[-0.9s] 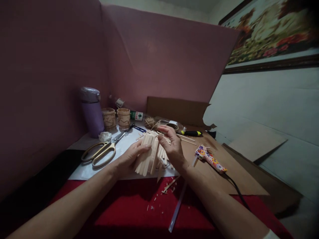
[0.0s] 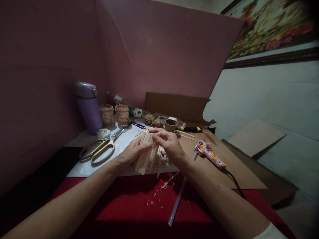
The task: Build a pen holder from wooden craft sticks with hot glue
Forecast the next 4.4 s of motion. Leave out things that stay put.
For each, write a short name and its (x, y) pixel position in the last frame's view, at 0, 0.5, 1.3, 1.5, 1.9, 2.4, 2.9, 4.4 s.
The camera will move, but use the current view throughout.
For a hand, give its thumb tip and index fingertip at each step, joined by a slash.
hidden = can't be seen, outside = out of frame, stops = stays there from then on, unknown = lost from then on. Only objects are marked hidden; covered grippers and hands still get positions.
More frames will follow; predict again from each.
wooden craft stick pen holder: (147, 153) (147, 152) (148, 148) (139, 139) (135, 136) (135, 136) (135, 137) (140, 137)
left hand: (155, 142)/(155, 135) (155, 141)/(156, 137) (155, 143)/(154, 134) (147, 138)/(141, 126) (143, 143)/(133, 122) (142, 143)/(135, 125) (141, 144)/(136, 128) (139, 135)/(144, 131)
right hand: (152, 134)/(151, 139) (152, 134)/(153, 140) (153, 129)/(152, 133) (158, 125)/(157, 124) (154, 134)/(153, 134) (152, 136)/(151, 138) (151, 137)/(150, 140) (142, 151)/(145, 137)

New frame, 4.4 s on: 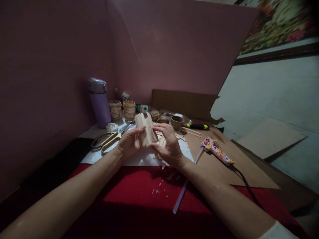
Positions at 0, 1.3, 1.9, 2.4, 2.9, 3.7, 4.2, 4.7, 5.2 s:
wooden craft stick pen holder: (146, 129) (147, 129) (147, 128) (145, 128) (142, 125) (138, 124) stops
left hand: (146, 127)/(150, 124) (149, 133)/(153, 125) (148, 132)/(152, 126) (147, 130)/(150, 123) (146, 126)/(147, 120) (134, 119)/(143, 119) (134, 118)/(149, 121) (131, 120)/(143, 119) (133, 119)/(144, 120)
right hand: (149, 142)/(151, 129) (148, 143)/(152, 128) (149, 141)/(152, 127) (152, 139)/(152, 136) (146, 141)/(147, 143) (216, 106)/(206, 117) (170, 125)/(171, 131) (167, 127)/(166, 132) (160, 132)/(163, 137)

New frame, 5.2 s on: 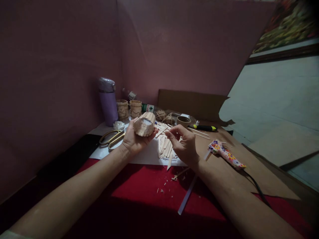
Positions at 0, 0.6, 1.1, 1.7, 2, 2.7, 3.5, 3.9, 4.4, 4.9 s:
wooden craft stick pen holder: (145, 125) (146, 126) (153, 125) (156, 125) (153, 127) (147, 129) stops
left hand: (139, 118)/(150, 119) (145, 116)/(146, 119) (148, 118)/(156, 120) (151, 127)/(159, 120) (153, 132)/(156, 118) (150, 137)/(146, 123) (156, 131)/(145, 115) (155, 134)/(146, 120) stops
right hand: (166, 131)/(169, 136) (166, 131)/(168, 139) (168, 129)/(170, 139) (173, 126)/(172, 133) (170, 127)/(172, 137) (168, 129)/(170, 137) stops

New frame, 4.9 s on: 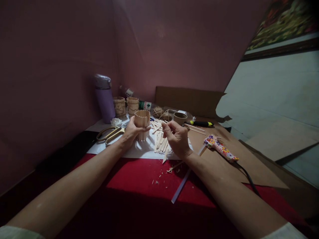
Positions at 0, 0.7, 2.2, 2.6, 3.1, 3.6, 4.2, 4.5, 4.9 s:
left hand: (151, 128)/(142, 117) (147, 129)/(141, 111) (148, 125)/(143, 118) (148, 118)/(147, 118) (153, 120)/(153, 121) (153, 122)/(153, 122) stops
right hand: (162, 124)/(164, 133) (162, 124)/(165, 133) (158, 127)/(162, 136) (148, 137)/(155, 120) (143, 143)/(151, 118) (144, 143)/(149, 119) stops

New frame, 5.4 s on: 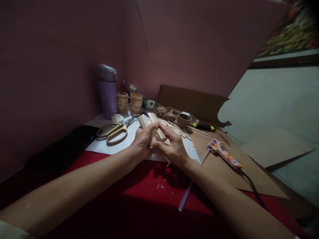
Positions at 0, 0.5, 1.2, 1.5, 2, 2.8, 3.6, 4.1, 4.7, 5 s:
left hand: (160, 123)/(158, 123) (161, 123)/(158, 123) (159, 118)/(158, 121) (160, 117)/(158, 121) (161, 117)/(159, 116) (161, 120)/(156, 119) stops
right hand: (150, 143)/(155, 121) (150, 143)/(154, 122) (151, 146)/(156, 118) (152, 142)/(157, 117) (152, 147)/(159, 115) (151, 145)/(157, 117) stops

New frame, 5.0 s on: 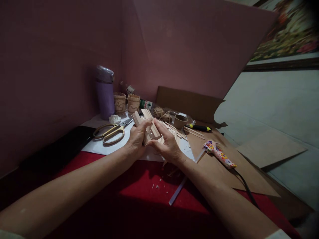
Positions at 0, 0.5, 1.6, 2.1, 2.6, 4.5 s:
wooden craft stick pen holder: (146, 126) (146, 128) (150, 123) stops
left hand: (155, 119)/(152, 120) (154, 120)/(152, 120) (151, 114)/(153, 113) (158, 119)/(153, 112) (159, 117)/(153, 113) (153, 117)/(156, 116)
right hand: (145, 143)/(151, 117) (146, 142)/(150, 119) (150, 140)/(157, 114) (157, 135)/(160, 113) (156, 134)/(160, 113) unknown

